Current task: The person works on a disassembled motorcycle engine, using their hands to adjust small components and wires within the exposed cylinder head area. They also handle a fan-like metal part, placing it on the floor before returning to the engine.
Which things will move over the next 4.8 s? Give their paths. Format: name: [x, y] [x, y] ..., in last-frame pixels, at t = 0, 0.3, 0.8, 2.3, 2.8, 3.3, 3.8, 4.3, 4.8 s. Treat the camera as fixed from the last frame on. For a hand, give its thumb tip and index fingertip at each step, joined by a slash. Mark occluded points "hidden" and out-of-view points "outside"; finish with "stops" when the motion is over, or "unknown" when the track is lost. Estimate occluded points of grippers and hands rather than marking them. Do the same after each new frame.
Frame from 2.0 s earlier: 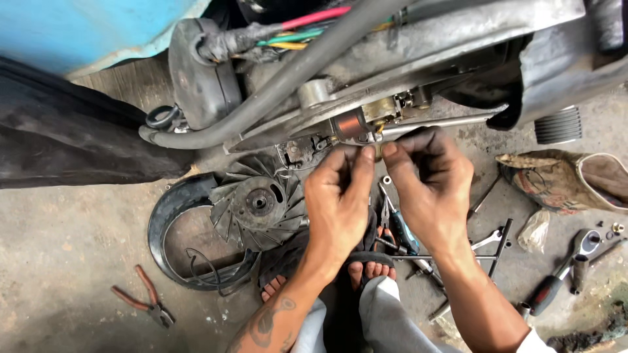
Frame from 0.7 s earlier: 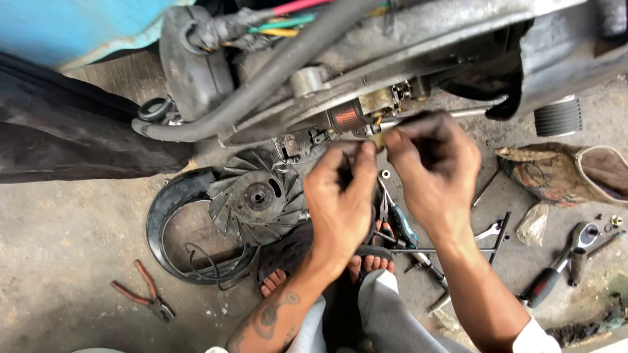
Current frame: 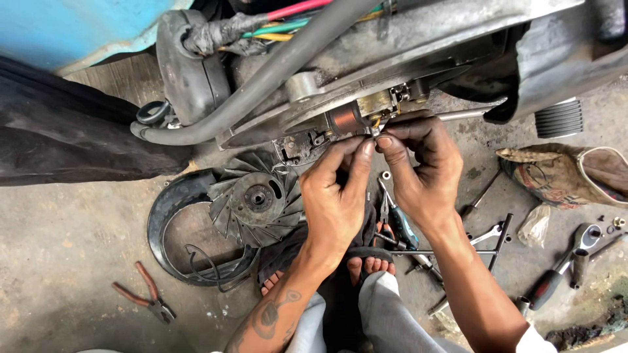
small piece of sandpaper: [376, 138] [377, 142] hidden hidden [376, 142] [378, 144] [383, 143] [382, 144] [389, 139]
left hand: [365, 146]/[372, 143] [376, 150]/[379, 145] [378, 145]/[372, 148] [379, 156]/[376, 156] [365, 150]/[369, 141] [370, 145]/[373, 134] [377, 150]/[379, 141] [375, 146]/[376, 139] [385, 145]/[385, 145]
right hand: [388, 135]/[393, 133] [390, 142]/[390, 138] [370, 133]/[363, 138] [379, 138]/[373, 149] [385, 143]/[391, 141] [387, 145]/[388, 150] [392, 144]/[398, 155] [390, 152]/[382, 161] [404, 133]/[397, 147]

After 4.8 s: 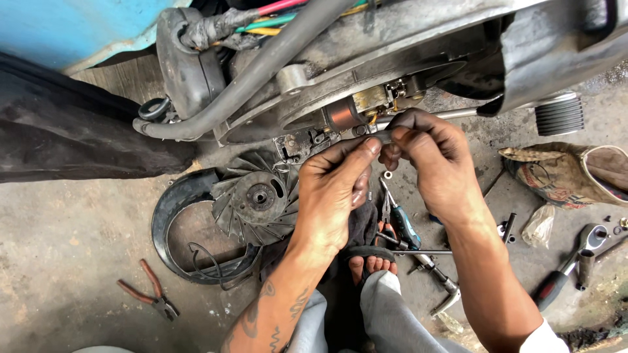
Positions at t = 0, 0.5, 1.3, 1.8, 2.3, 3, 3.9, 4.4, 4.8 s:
small piece of sandpaper: [384, 136] [383, 135] [383, 136] [391, 165] [390, 175] [412, 173] stops
dark cloth rag: [360, 226] [360, 226] [360, 226] [360, 226] [360, 226] [380, 218] [363, 242] [366, 227] [348, 245]
left hand: [378, 142]/[379, 142] [375, 142]/[376, 149] [372, 143]/[375, 150] [360, 135]/[379, 143] [395, 189]/[410, 199] [374, 223]/[369, 192] [379, 246]/[379, 209] [361, 234]/[354, 195] [380, 248]/[371, 206]
right hand: [397, 130]/[390, 144] [396, 131]/[389, 147] [399, 131]/[389, 149] [403, 165]/[396, 174] [404, 174]/[397, 188] [406, 180]/[367, 180] [363, 180]/[339, 177] [366, 211]/[357, 188] [376, 185]/[342, 185]

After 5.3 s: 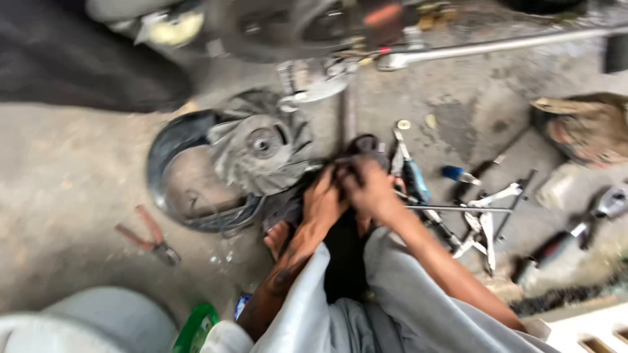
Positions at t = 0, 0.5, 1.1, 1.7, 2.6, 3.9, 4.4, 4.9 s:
small metal nut: [403, 125] [403, 125] [388, 133] [371, 143] [385, 118] [386, 110] [402, 71] [399, 64]
dark cloth rag: [348, 176] [355, 174] [364, 177] stops
left hand: [351, 192]/[344, 176] [347, 178]/[341, 176] [354, 171]/[341, 176] [365, 150]/[365, 141] [378, 120]/[377, 113] [377, 115]/[375, 103] [376, 97]/[380, 74] [368, 93]/[377, 68]
right hand: [340, 173]/[340, 165] [351, 173]/[350, 165] [391, 132]/[402, 129] [377, 148]/[376, 136] [387, 124]/[399, 105] [386, 114]/[404, 103] [396, 71]/[417, 70] [389, 67]/[415, 64]

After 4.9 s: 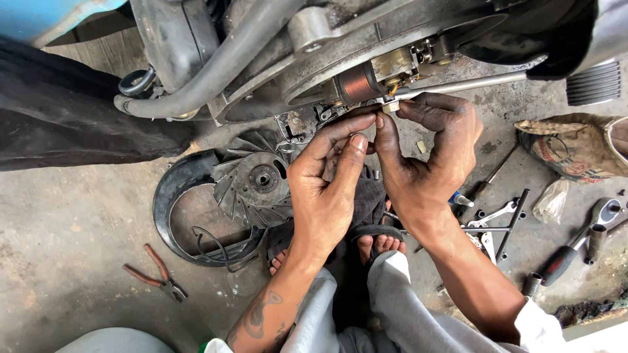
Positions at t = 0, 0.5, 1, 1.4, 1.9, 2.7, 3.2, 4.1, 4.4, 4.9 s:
left hand: [362, 136]/[369, 114] [358, 139]/[369, 121] [357, 140]/[368, 120] [352, 140]/[364, 120] [349, 138]/[361, 120] [349, 138]/[363, 120] [346, 138]/[359, 120] [350, 139]/[362, 120] [350, 138]/[362, 120] [357, 142]/[364, 109]
right hand: [381, 112]/[404, 108] [384, 113]/[404, 114] [385, 111]/[405, 115] [383, 111]/[403, 113] [382, 109]/[400, 124] [392, 106]/[394, 125] [372, 117]/[395, 123] [395, 105]/[374, 116] [382, 111]/[394, 125] [394, 110]/[391, 120]

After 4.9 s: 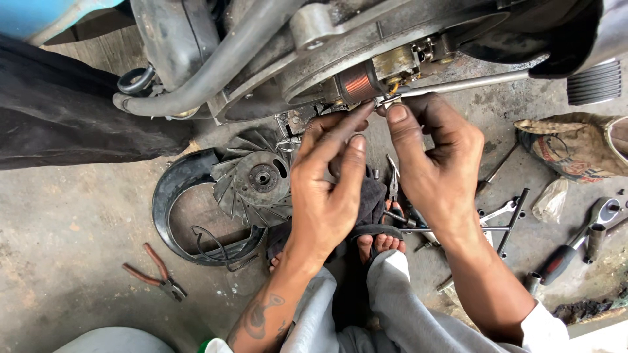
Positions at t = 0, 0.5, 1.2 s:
right hand: [396, 108]/[392, 118] [388, 109]/[397, 123] [397, 102]/[376, 114]

